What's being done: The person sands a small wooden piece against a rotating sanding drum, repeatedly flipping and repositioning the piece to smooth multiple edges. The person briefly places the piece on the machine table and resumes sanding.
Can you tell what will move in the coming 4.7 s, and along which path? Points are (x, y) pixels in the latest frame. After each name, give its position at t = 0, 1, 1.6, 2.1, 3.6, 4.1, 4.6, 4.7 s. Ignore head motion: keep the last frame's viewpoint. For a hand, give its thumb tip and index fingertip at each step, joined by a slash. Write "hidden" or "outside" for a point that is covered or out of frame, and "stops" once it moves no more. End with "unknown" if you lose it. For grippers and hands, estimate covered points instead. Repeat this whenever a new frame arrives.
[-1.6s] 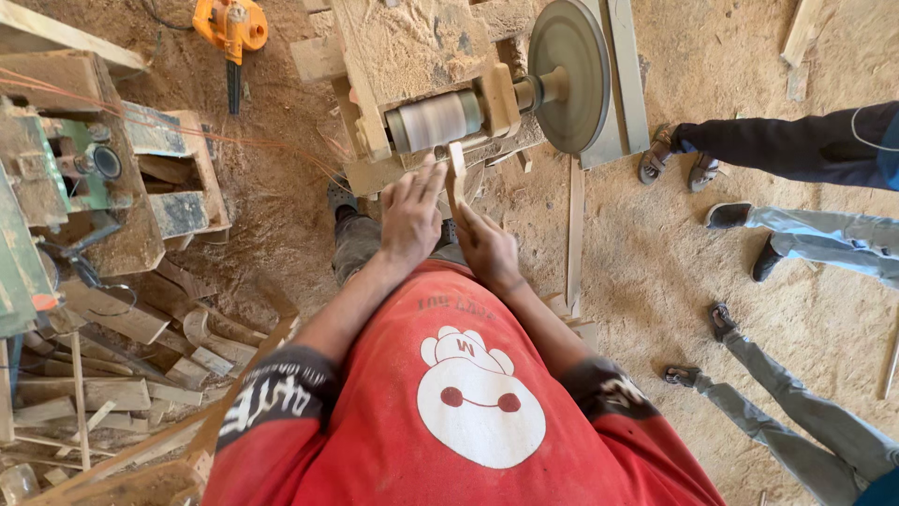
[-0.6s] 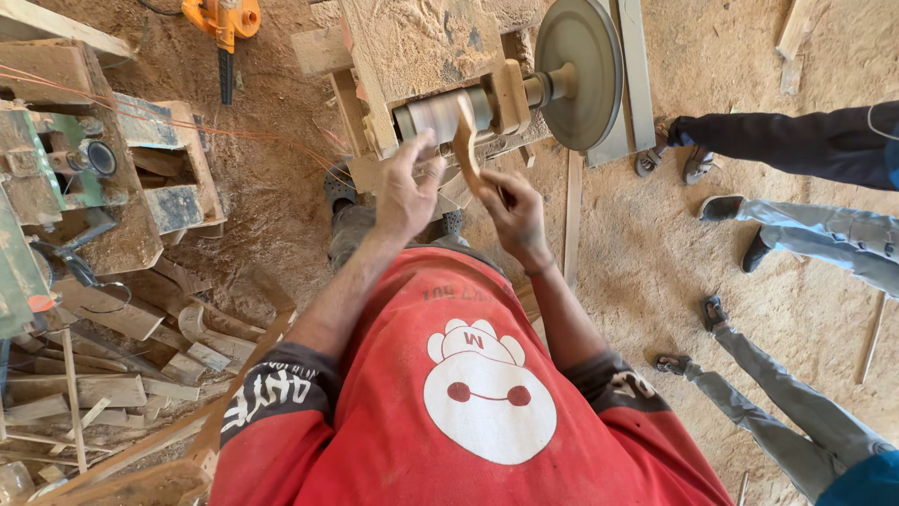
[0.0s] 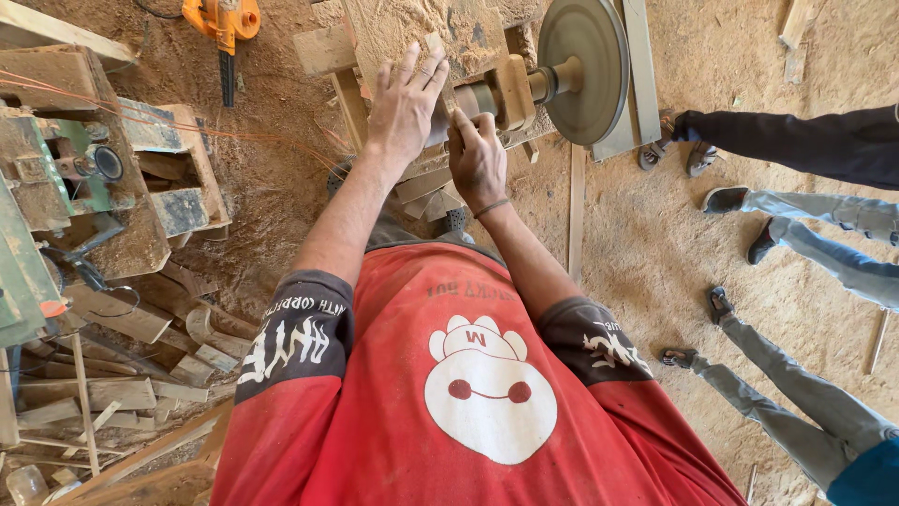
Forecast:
small curved wooden piece: (444, 84) (443, 81) (449, 97) (454, 111) (458, 147) (458, 148) (459, 159) (471, 177)
left hand: (414, 98)/(441, 59) (410, 81)/(443, 46) (416, 101)/(447, 71) (434, 106)/(451, 85) (434, 158)/(456, 130) (440, 162)/(458, 131) (448, 185)/(463, 143) (450, 186)/(453, 150)
right hand: (452, 127)/(455, 111) (447, 119)/(454, 105) (455, 138)/(461, 128) (460, 153)/(466, 142) (466, 186)/(463, 168) (464, 185)/(462, 171) (465, 192)/(463, 178) (474, 216)/(478, 197)

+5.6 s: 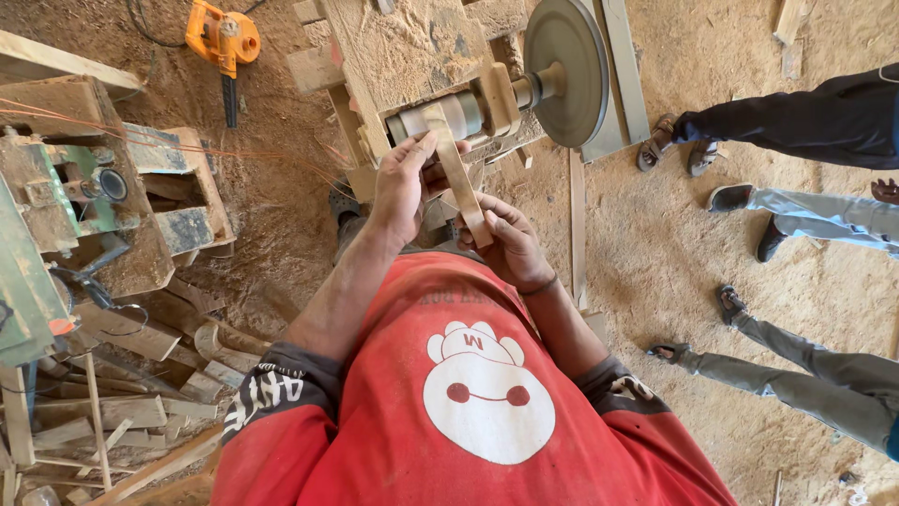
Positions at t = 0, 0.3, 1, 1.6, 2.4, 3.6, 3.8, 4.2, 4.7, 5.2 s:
small curved wooden piece: (458, 176) (451, 145) (427, 77) (432, 92) (439, 113) (426, 78) (425, 68) (429, 81) (432, 106) (439, 121)
left hand: (429, 134)/(451, 136) (421, 131)/(422, 111) (432, 49)/(417, 49) (437, 71)/(421, 76) (448, 103)/(417, 87) (439, 60)/(412, 38) (434, 48)/(410, 22) (437, 62)/(413, 42) (440, 91)/(408, 74) (448, 107)/(412, 79)
right hand: (495, 215)/(467, 198) (469, 197)/(465, 175) (439, 127)/(441, 114) (441, 143)/(445, 127) (448, 164)/(453, 150) (433, 139)/(437, 119) (432, 127)/(436, 107) (436, 138)/(440, 121) (438, 152)/(444, 145) (449, 169)/(451, 155)

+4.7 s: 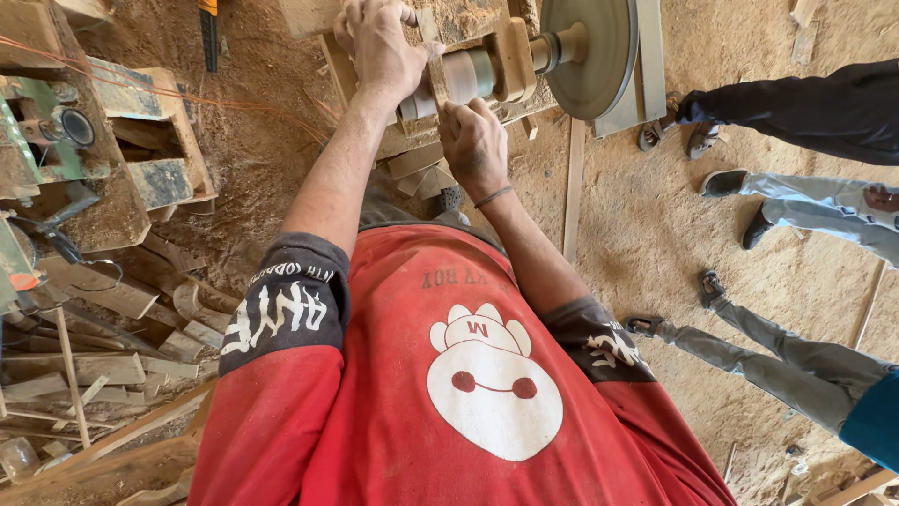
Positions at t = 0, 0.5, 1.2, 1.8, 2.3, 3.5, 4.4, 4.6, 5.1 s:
small curved wooden piece: (435, 63) (442, 80) (443, 114) (448, 120) (455, 156) (461, 109) (436, 67) (431, 48) (427, 32)
left hand: (445, 47)/(410, 25) (452, 66)/(415, 31) (449, 99)/(399, 25) (454, 106)/(403, 19) (450, 137)/(413, 96) (464, 126)/(454, 77) (414, 42)/(412, 14) (429, 5)/outside outside
right hand: (440, 115)/(447, 108) (450, 135)/(453, 119) (452, 160)/(457, 152) (455, 167)/(454, 152) (468, 205)/(467, 189) (478, 169)/(474, 142) (453, 123)/(462, 110) (445, 96)/(452, 82) (436, 89)/(444, 75)

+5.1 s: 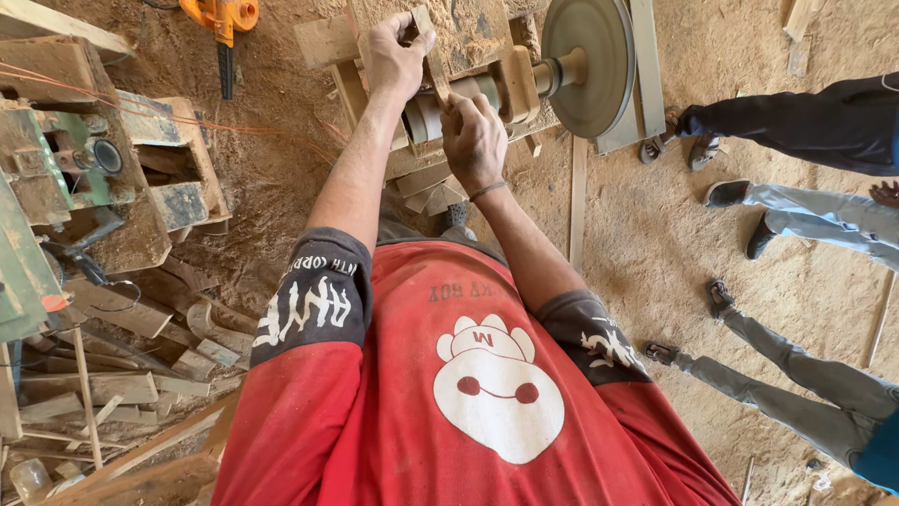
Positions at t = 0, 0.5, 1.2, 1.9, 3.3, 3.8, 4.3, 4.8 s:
small curved wooden piece: (434, 59) (440, 76) (448, 106) (429, 50) (452, 134) (447, 111) (441, 88) (439, 79)
left hand: (435, 24)/(427, 18) (441, 48)/(427, 38) (445, 81)/(434, 71) (436, 26)/(421, 16) (456, 97)/(453, 75) (436, 73)/(431, 69) (427, 58)/(434, 41) (405, 56)/(425, 17)
right hand: (443, 112)/(451, 98) (447, 132)/(456, 115) (453, 158)/(461, 142) (439, 112)/(447, 95) (471, 184)/(470, 162) (457, 152)/(466, 139) (453, 132)/(460, 107) (448, 117)/(457, 92)

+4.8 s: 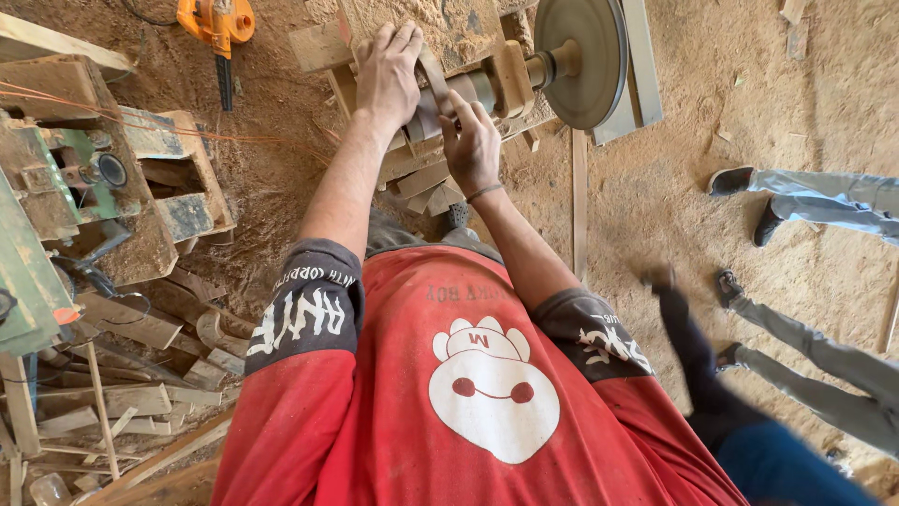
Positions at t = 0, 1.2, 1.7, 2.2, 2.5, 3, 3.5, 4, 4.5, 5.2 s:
small curved wooden piece: (434, 79) (437, 96) (436, 96) (440, 100) (443, 101) (444, 105) (446, 107) (443, 117) (462, 143) (467, 133)
left hand: (399, 58)/(418, 19) (411, 73)/(434, 31) (400, 80)/(428, 36) (412, 86)/(438, 42) (411, 87)/(439, 46) (412, 94)/(441, 54) (413, 103)/(444, 59) (401, 102)/(433, 58) (423, 125)/(442, 86) (431, 88)/(439, 73)
right hand: (445, 117)/(453, 91) (443, 136)/(450, 114) (443, 138)/(452, 116) (443, 138)/(455, 112) (446, 139)/(458, 117) (444, 143)/(457, 125) (444, 142)/(458, 129) (444, 148)/(457, 137) (468, 176)/(473, 154) (493, 151)/(479, 132)

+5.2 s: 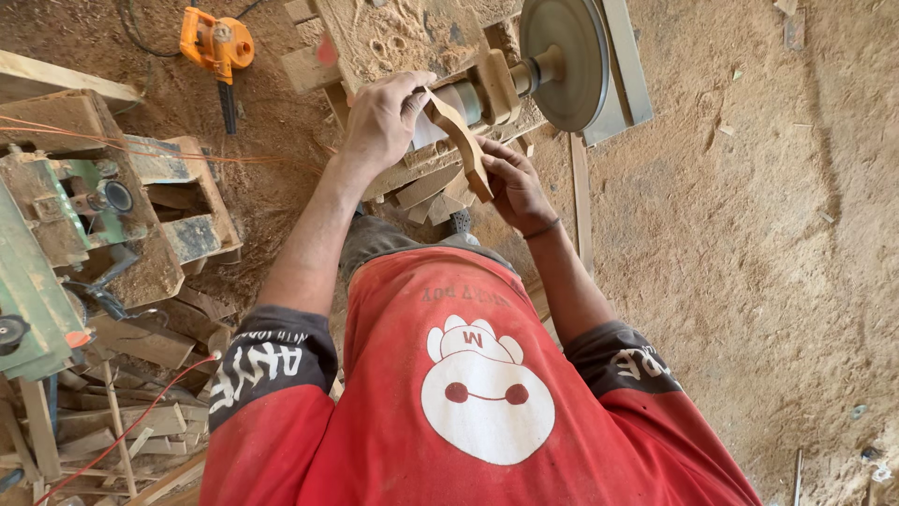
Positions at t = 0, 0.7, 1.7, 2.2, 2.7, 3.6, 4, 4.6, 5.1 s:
small curved wooden piece: (461, 142) (436, 94) (431, 106) (434, 112) (440, 124) (447, 141) (474, 146) (470, 144) (438, 144)
left hand: (423, 101)/(430, 85) (402, 90)/(423, 57) (401, 98)/(419, 67) (407, 104)/(424, 73) (418, 113)/(437, 81) (417, 134)/(435, 110) (431, 172)/(420, 142) (477, 216)/(467, 170) (429, 131)/(433, 135)
right hand: (487, 158)/(473, 140) (446, 135)/(447, 108) (441, 144)/(443, 120) (441, 148)/(444, 131) (442, 153)/(453, 131) (450, 170)/(458, 157) (483, 183)/(482, 161) (491, 183)/(466, 167) (450, 192)/(470, 164)

